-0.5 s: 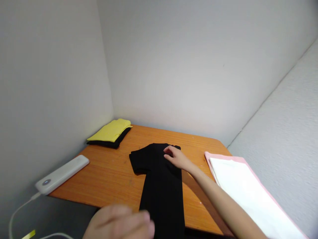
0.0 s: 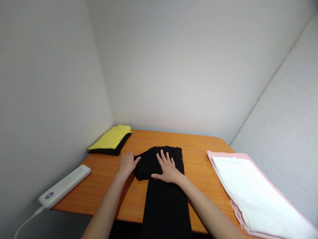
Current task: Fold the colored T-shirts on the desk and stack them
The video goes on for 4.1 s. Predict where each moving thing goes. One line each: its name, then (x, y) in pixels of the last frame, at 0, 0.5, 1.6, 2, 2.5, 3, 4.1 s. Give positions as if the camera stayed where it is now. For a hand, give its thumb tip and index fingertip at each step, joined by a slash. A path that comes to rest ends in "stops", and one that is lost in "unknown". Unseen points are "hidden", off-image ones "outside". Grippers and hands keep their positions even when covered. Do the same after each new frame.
black T-shirt with heart print: (166, 189) (166, 188) (169, 191) (169, 189) (171, 190) (173, 192) (174, 181)
left hand: (138, 157)/(134, 157) (147, 148)/(145, 151) (168, 182)/(171, 170) (169, 181)/(169, 167) (162, 177)/(166, 168) (146, 238)/(164, 202) (161, 176)/(155, 178)
right hand: (152, 177)/(157, 154) (151, 178)/(158, 155) (163, 160)/(158, 154) (154, 158)/(152, 151) (161, 158)/(159, 148) outside/(182, 202) (188, 184)/(191, 192)

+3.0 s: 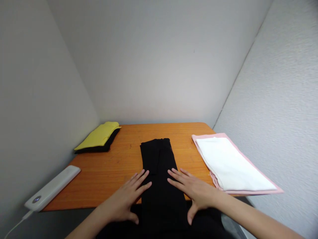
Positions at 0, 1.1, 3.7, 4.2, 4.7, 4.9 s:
black T-shirt with heart print: (161, 174) (160, 166) (231, 164) stops
yellow T-shirt: (98, 135) (98, 135) (98, 134) (100, 131) (144, 151) (152, 159)
left hand: (139, 215)/(153, 183) (150, 162)/(145, 166) (115, 140)/(114, 138) (93, 131)/(96, 133) (123, 145)/(125, 150) (126, 158)/(129, 156)
right hand: (187, 216)/(169, 181) (175, 166)/(177, 172) unknown

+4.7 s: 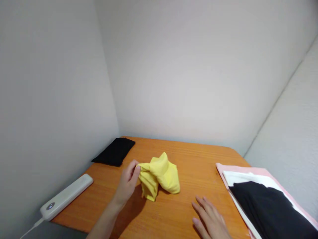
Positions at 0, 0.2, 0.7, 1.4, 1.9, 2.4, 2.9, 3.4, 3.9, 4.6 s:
yellow T-shirt: (159, 175) (168, 186) (161, 180) (164, 190) outside (212, 225) (172, 176) (173, 179) (178, 196) (173, 199)
left hand: (139, 165)/(140, 171) (139, 181)/(143, 178) (172, 189)/(169, 191) (168, 207)/(163, 189) (123, 217)/(132, 207) unknown
right hand: (192, 223)/(190, 207) (189, 224)/(189, 204) (177, 208)/(173, 203) (187, 217)/(187, 204) outside (296, 183)/(289, 167) (204, 183)/(204, 181) (181, 199)/(189, 219) (229, 203)/(220, 203) (186, 173)/(191, 165)

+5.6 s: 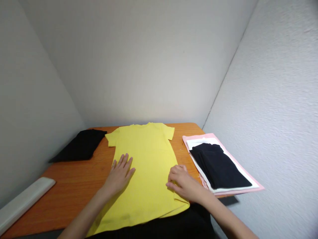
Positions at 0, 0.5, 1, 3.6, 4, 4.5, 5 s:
yellow T-shirt: (144, 173) (143, 170) (143, 172) (139, 182) (139, 177) (139, 177) (134, 171)
left hand: (132, 169)/(131, 158) (144, 192)/(145, 182) (156, 212)/(157, 217) unknown
right hand: (168, 183)/(171, 185) (189, 210)/(189, 198) (193, 197)/(194, 199) (120, 126)/(122, 126) (129, 141)/(129, 137) (126, 143)/(129, 135) (136, 134)/(139, 128)

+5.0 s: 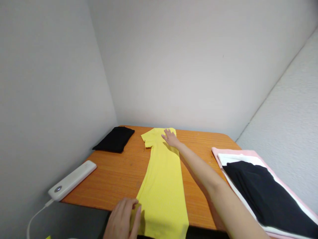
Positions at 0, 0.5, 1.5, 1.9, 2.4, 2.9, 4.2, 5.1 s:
yellow T-shirt: (164, 178) (164, 178) (164, 178) (159, 163) (161, 152) (160, 153) (164, 152) (165, 158)
left hand: (140, 210)/(140, 207) (180, 210)/(180, 185) (150, 168)/(147, 169) (145, 140)/(141, 143) unknown
right hand: (162, 136)/(164, 130) (164, 144)/(168, 137) (156, 143)/(158, 133) (150, 144)/(155, 136) (151, 143)/(155, 136) (151, 144)/(155, 135) (161, 135)/(162, 135) (158, 151)/(161, 137)

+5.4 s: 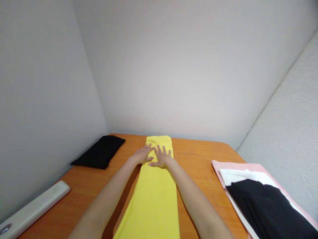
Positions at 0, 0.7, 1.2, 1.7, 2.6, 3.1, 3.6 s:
yellow T-shirt: (156, 188) (150, 218) (150, 218) (150, 218) (157, 216) (161, 215) (157, 204)
left hand: (152, 160)/(153, 149) (141, 165)/(143, 158) (142, 205)/(147, 189) outside/(131, 229) unknown
right hand: (150, 165)/(155, 148) (150, 207)/(158, 179) outside/(163, 211) outside unknown

